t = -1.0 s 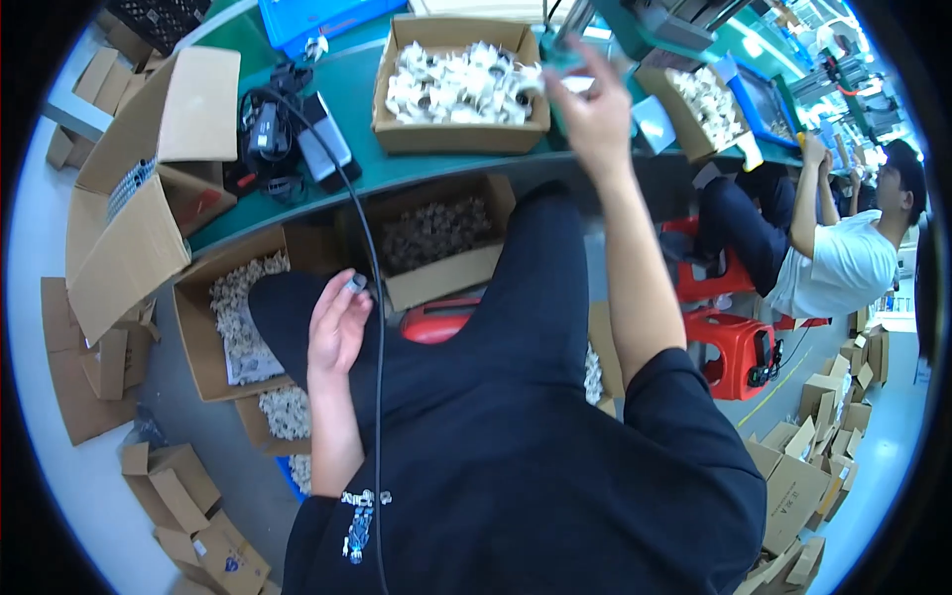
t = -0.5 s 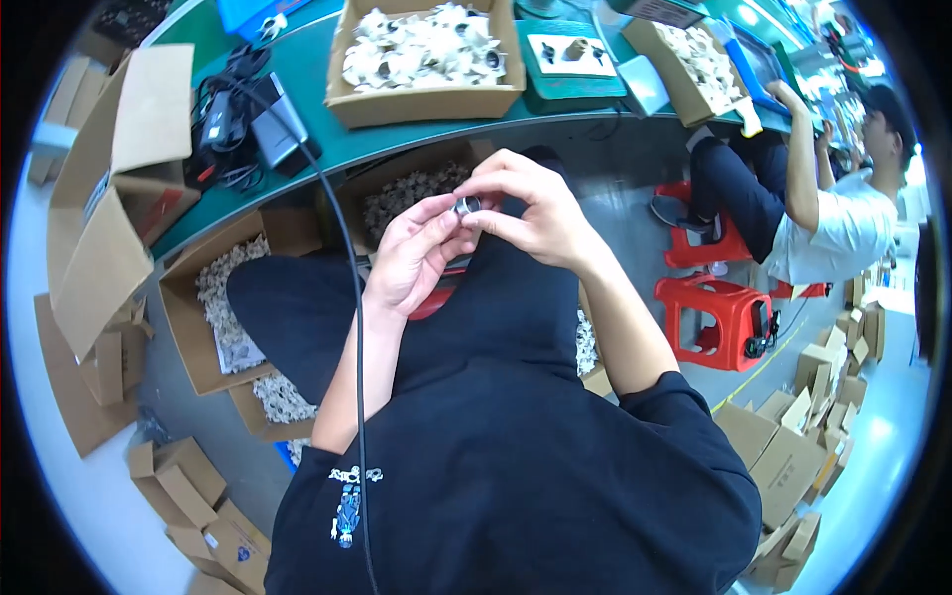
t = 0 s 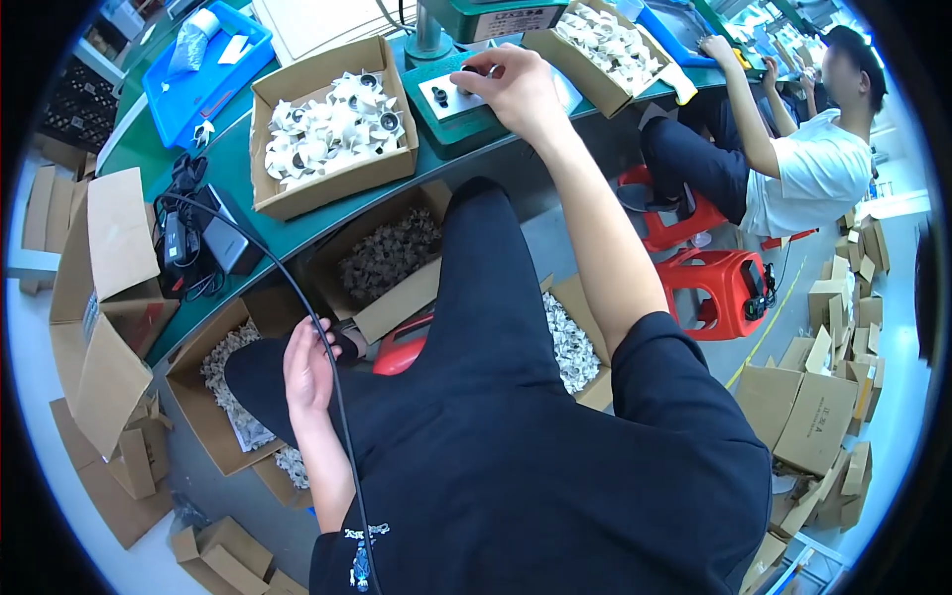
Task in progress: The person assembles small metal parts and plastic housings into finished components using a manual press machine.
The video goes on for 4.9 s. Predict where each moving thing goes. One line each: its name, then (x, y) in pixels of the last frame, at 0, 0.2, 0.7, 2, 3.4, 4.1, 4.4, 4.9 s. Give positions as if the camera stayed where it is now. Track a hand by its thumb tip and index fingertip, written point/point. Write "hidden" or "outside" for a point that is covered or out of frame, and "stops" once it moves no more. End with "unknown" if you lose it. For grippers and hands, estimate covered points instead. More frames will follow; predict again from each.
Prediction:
small metal ring: hidden (281, 352) (241, 371) (235, 378) (241, 359) (383, 308) (480, 91) (468, 79)
white plastic housing: hidden hidden hidden (478, 73) (454, 105) hidden hidden hidden
left hand: (306, 329)/(315, 315) (263, 356)/(271, 342) (231, 380)/(236, 365) (226, 383)/(230, 371) (230, 366)/(232, 352) (360, 307)/(378, 280) (340, 321)/(369, 296) (251, 383)/(260, 368)
right hand: (461, 78)/(476, 67) (484, 49)/(491, 47) (566, 25)/(576, 24) (494, 79)/(476, 63) (441, 107)/(466, 63) (390, 330)/(367, 299) (467, 111)/(479, 93) (464, 82)/(468, 64)

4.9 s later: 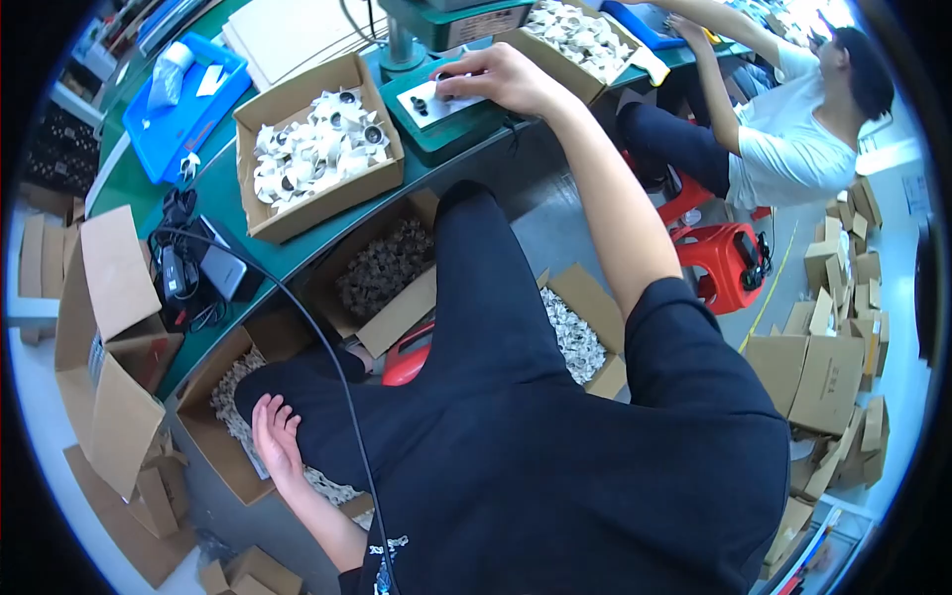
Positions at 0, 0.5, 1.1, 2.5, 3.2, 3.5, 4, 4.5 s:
white plastic housing: hidden hidden (583, 31) (457, 78) (477, 77) (473, 85) hidden hidden
left hand: (262, 410)/(269, 394) (253, 418)/(256, 404) (251, 424)/(253, 410) (250, 421)/(251, 408) (242, 401)/(244, 386) (246, 406)/(247, 392) (246, 403)/(246, 391) (249, 398)/(252, 386)
right hand: (442, 91)/(443, 72) (555, 12)/outside (573, 40)/(579, 22) (469, 90)/(455, 69) (497, 54)/(496, 50) (479, 85)/(469, 69) (453, 88)/(456, 65) (471, 82)/(486, 70)

